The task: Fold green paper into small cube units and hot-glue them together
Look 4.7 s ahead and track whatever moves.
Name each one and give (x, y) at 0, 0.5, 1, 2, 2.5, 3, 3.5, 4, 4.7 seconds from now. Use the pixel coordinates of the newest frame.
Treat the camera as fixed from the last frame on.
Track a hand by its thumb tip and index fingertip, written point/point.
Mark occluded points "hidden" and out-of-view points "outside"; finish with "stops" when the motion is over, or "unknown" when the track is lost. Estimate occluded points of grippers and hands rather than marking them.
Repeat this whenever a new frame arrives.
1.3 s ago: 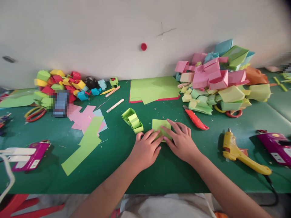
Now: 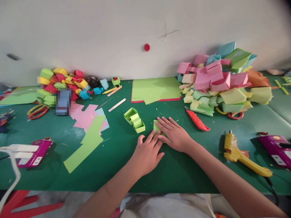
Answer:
small green paper piece: (160, 129) (159, 130) (160, 131) (163, 131) (162, 140) (162, 144) (163, 140) (162, 138) (162, 135)
left hand: (163, 152)/(164, 140) (160, 154)/(163, 141) (158, 160)/(163, 140) (159, 143)/(161, 141) (154, 141)/(159, 137) (148, 142)/(157, 141) (152, 145)/(159, 142) (156, 146)/(160, 142) (154, 137)/(156, 138)
right hand: (158, 136)/(155, 122) (159, 138)/(155, 123) (161, 139)/(156, 124) (166, 147)/(164, 140) (175, 142)/(168, 141) (174, 146)/(161, 144) (177, 144)/(165, 139) (173, 144)/(167, 141) (174, 139)/(169, 134)

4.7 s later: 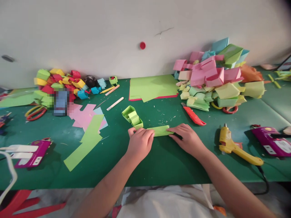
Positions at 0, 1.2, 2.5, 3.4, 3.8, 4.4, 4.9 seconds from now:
left hand: (151, 133)/(154, 135) (154, 136)/(156, 132) (163, 150)/(162, 134) (163, 151)/(163, 134) (161, 154)/(161, 135) (155, 141)/(157, 138) (153, 135)/(155, 136)
right hand: (171, 134)/(166, 130) (173, 134)/(166, 133) (173, 135)/(167, 132) (169, 133)/(164, 129) (162, 147)/(162, 130) (167, 141)/(164, 134) (169, 136)/(165, 136)

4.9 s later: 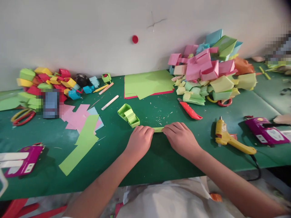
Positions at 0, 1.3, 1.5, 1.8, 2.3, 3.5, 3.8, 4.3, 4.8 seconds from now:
left hand: (151, 133)/(153, 134) (163, 145)/(159, 128) (161, 142)/(159, 128) (161, 140)/(160, 129) (152, 131)/(158, 129) (152, 130)/(154, 129) (152, 129)/(154, 130) (155, 129)/(154, 129) (156, 129)/(156, 128)
right hand: (167, 132)/(163, 133) (170, 131)/(164, 124) (170, 130)/(164, 123) (166, 129)/(162, 122) (163, 129)/(160, 128) (159, 127)/(157, 127) (159, 127)/(157, 129) (159, 125)/(158, 126) (159, 125)/(158, 126)

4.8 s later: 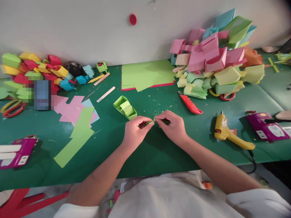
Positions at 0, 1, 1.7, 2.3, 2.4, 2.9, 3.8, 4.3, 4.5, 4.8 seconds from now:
left hand: (153, 123)/(153, 122) (152, 123)/(154, 122) (152, 123)/(152, 123) (153, 125)/(155, 127) (153, 126)/(157, 128) (152, 126)/(155, 127) (153, 125)/(155, 126) (153, 126)/(154, 126) (152, 126)/(151, 122) (155, 126)/(152, 124)
right hand: (157, 119)/(156, 120) (157, 120)/(156, 121) (155, 121)/(155, 122) (155, 126)/(153, 125) (156, 125)/(154, 126) (156, 125)/(154, 126) (156, 124)/(153, 124) (155, 125)/(154, 127) (155, 126)/(154, 126) (154, 124)/(155, 127)

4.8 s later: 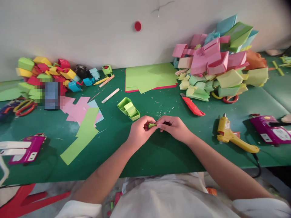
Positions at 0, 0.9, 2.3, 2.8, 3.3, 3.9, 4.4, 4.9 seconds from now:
small green paper piece: (152, 125) (152, 125) (160, 126) (158, 126) (157, 124) (155, 128) (157, 127) (158, 128)
left hand: (157, 126)/(155, 124) (158, 127)/(153, 131) (157, 130)/(157, 133) (153, 128)/(152, 134) (154, 127)/(153, 131) stops
right hand: (157, 125)/(157, 127) (155, 123)/(156, 127) (159, 125)/(161, 126) (157, 128)/(160, 129) (157, 125)/(159, 126) (156, 131)/(157, 130) stops

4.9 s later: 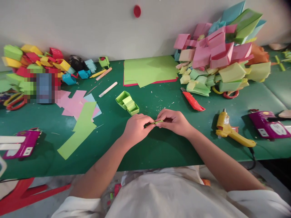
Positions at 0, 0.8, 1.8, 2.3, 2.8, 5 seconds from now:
small green paper piece: (157, 122) (157, 126) (157, 121) (159, 122) (162, 124) (161, 127)
left hand: (154, 124)/(154, 126) (157, 127)/(151, 130) (153, 125)/(154, 123) (154, 124)/(156, 125) (157, 127)/(162, 119) (159, 127)/(157, 124)
right hand: (157, 125)/(158, 124) (157, 126)/(156, 127) (171, 130)/(164, 122) (228, 134)/(225, 131) (227, 134)/(231, 127) unknown

